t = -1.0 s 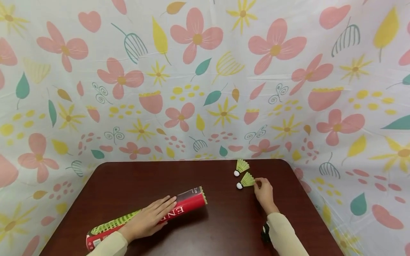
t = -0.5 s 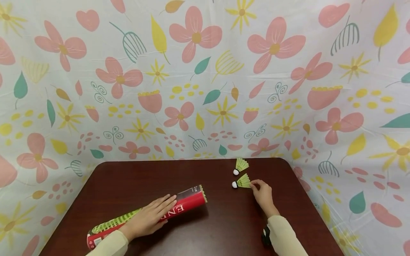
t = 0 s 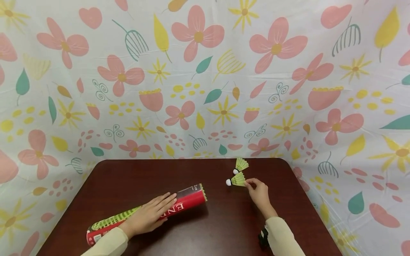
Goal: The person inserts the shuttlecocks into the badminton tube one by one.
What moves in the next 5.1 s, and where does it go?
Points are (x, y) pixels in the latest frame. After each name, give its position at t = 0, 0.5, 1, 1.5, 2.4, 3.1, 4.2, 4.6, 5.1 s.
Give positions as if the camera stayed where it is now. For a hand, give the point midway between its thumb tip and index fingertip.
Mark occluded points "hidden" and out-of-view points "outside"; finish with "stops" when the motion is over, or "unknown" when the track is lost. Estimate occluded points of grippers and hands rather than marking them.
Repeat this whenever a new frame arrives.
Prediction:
yellow-green shuttlecock: (237, 181) (223, 181) (212, 185) (207, 188) (204, 189) (203, 189) hidden hidden hidden
right hand: (251, 183) (238, 184) (228, 189) (219, 193) (215, 194) (212, 196) (221, 187) (238, 174) (251, 166)

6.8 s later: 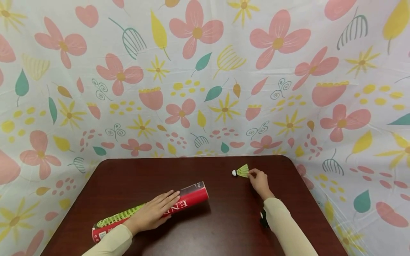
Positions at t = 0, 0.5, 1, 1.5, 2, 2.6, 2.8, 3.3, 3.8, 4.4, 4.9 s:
yellow-green shuttlecock: (242, 171) (239, 175) (234, 176) (225, 183) (216, 187) (211, 188) (210, 188) (210, 189) (209, 189) hidden hidden
right hand: (254, 174) (252, 176) (248, 178) (241, 186) (231, 191) (223, 192) (221, 193) (220, 194) (217, 196) stops

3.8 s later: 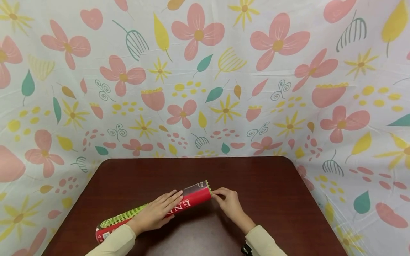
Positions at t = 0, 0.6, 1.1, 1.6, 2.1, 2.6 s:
red shuttlecock tube: (154, 212) (154, 212) (151, 209) (145, 204) (143, 199) (143, 199)
left hand: (185, 208) (183, 208) (180, 204) (175, 196) (172, 189) (174, 188)
right hand: (218, 195) (216, 195) (216, 194) (223, 194) (223, 200) (223, 202)

